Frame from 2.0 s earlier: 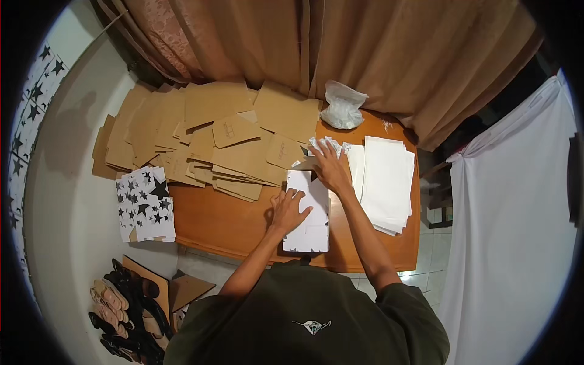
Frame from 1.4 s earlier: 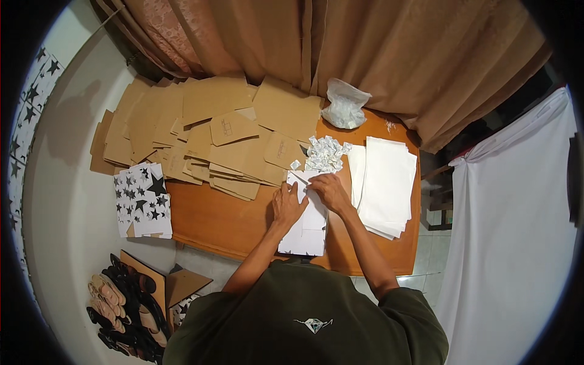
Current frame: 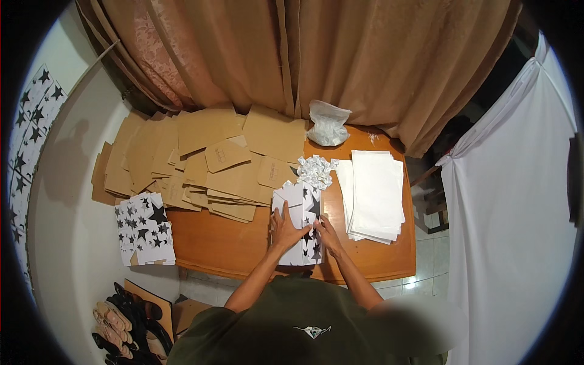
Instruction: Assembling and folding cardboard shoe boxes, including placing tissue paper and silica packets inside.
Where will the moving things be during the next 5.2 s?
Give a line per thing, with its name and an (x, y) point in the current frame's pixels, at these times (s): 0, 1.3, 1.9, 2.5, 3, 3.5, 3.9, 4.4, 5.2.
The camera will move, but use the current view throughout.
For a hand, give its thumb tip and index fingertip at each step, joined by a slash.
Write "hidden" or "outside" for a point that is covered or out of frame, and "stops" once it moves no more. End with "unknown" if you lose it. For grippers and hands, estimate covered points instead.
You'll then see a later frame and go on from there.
star-patterned shoe box: (297, 225) (312, 220) (304, 222) (304, 222) (304, 219) (303, 215) (303, 221) (304, 218) (294, 220)
left hand: (311, 227)/(283, 203) (283, 235)/(270, 219) (274, 237)/(264, 230) (272, 232)/(263, 226) (274, 218)/(267, 201) (271, 207)/(271, 190) (269, 210)/(271, 200) (262, 218)/(263, 206) (261, 225)/(261, 218)
right hand: (317, 221)/(320, 214) (326, 242)/(343, 227) (323, 243)/(343, 225) (326, 238)/(344, 225) (330, 224)/(346, 202) (332, 215)/(340, 193) (333, 214)/(337, 199) (341, 220)/(346, 210) (331, 228)/(332, 215)

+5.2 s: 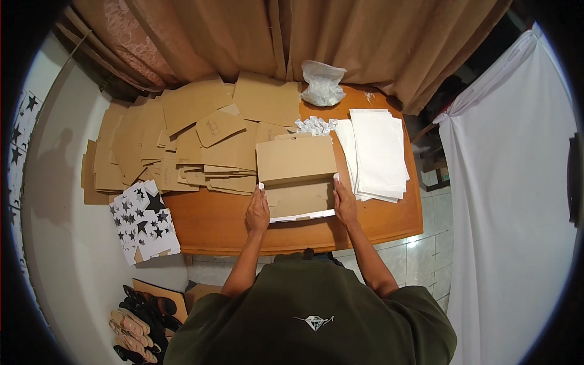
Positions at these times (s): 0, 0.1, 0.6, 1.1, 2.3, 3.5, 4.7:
left hand: (265, 197)/(264, 189) (266, 196)/(265, 189) (276, 184)/(270, 173) (356, 184)/(350, 172) (374, 169)/(378, 166) (370, 194)/(364, 184) (328, 185)/(319, 175)
right hand: (336, 191)/(337, 178) (337, 191)/(338, 177) (353, 188)/(362, 174) (384, 188)/(390, 176) (398, 164)/(398, 159) (397, 159)/(400, 159) (413, 150)/(406, 138)

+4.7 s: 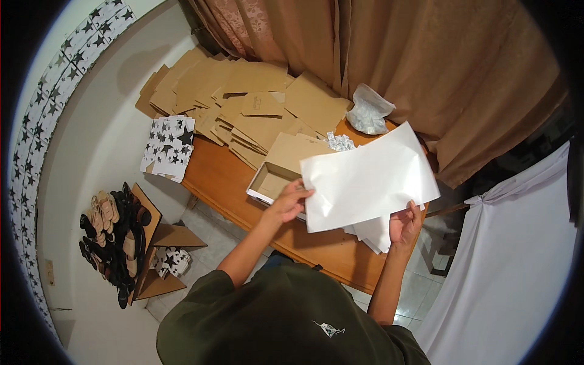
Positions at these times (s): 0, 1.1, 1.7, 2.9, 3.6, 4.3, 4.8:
star-patterned shoe box: (283, 173) (283, 173) (283, 173) (283, 173) (283, 173) (297, 183) (278, 182)
white tissue paper sheet: (367, 181) (291, 186) (294, 191) (294, 203) (296, 202) (279, 196) (279, 196)
left hand: (313, 191)/(314, 181) (271, 181)/(279, 169) (273, 202)/(285, 183) (274, 214)/(295, 192) (283, 210)/(286, 201) (258, 181)/(263, 172) (244, 186)/(246, 175)
right hand: (412, 203)/(413, 189) (320, 205)/(327, 191) (302, 214)/(308, 191) (308, 210)/(306, 194) (301, 213)/(308, 210) (330, 210)/(337, 202) (309, 208)/(315, 196)

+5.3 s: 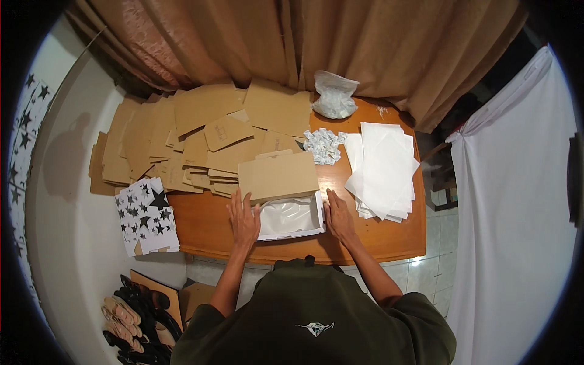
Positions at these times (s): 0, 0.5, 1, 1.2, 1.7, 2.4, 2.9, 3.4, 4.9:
star-patterned shoe box: (284, 203) (280, 202) (280, 202) (280, 202) (280, 202) (280, 202) (284, 202) (287, 200) (289, 216)
small white silica packet: hidden hidden (334, 160) (334, 167) (336, 164) (285, 210) hidden hidden hidden
left hand: (255, 207)/(249, 194) (325, 160)/(323, 156) (329, 167)/(326, 163) (330, 170)/(329, 163) (333, 163)/(332, 160) (274, 214)/(272, 207) (253, 228)/(246, 217) (256, 196)/(244, 186) (277, 239)/(275, 224)
right hand: (326, 204)/(329, 190) (337, 171)/(338, 165) (334, 166)/(338, 161) (332, 170)/(336, 166) (337, 166)/(338, 164) (298, 214)/(295, 206) (313, 220)/(315, 207) (308, 198)/(313, 182) (317, 219)/(314, 214)

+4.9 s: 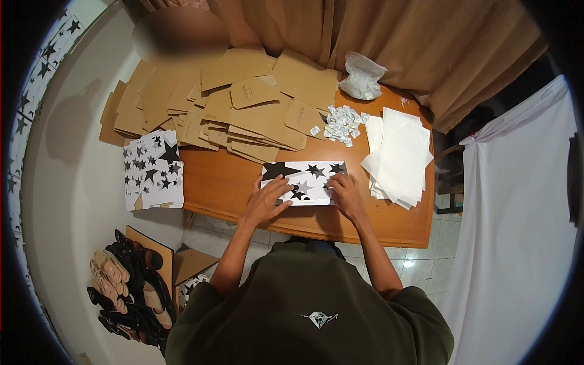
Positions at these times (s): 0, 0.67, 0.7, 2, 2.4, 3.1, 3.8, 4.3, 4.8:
left hand: (290, 204)/(290, 189) (291, 204)/(294, 192) (291, 204)/(294, 192) (291, 206)/(293, 194) (291, 205)/(294, 196) (297, 208)/(297, 199) stops
right hand: (332, 190)/(331, 185) (315, 203)/(313, 194) (315, 204)/(313, 194) (327, 205)/(331, 191) (321, 210)/(321, 199) (312, 211)/(313, 200) (309, 212)/(304, 204) stops

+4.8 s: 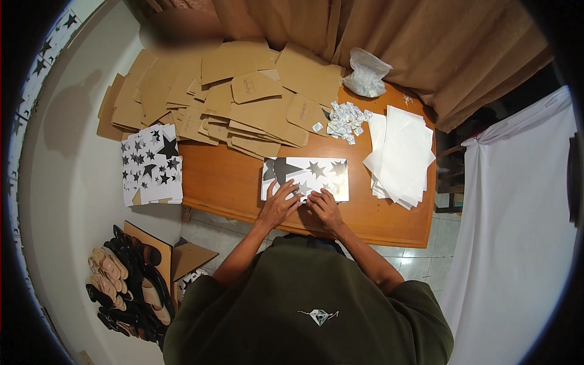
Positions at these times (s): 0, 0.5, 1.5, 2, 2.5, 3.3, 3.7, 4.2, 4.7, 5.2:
star-patterned shoe box: (305, 180) (304, 180) (303, 179) (305, 176) (309, 193) (263, 286) outside hidden hidden hidden
left hand: (299, 205)/(300, 197) (298, 205)/(298, 201) (300, 204)/(298, 198) (328, 219)/(320, 213) (339, 224)/(307, 218) (285, 305)/(254, 313) outside unknown
right hand: (311, 209)/(308, 199) (311, 209)/(306, 199) (310, 202)/(310, 193) (337, 170)/(346, 147) (343, 201)/(341, 165) (304, 274)/(287, 250) outside unknown

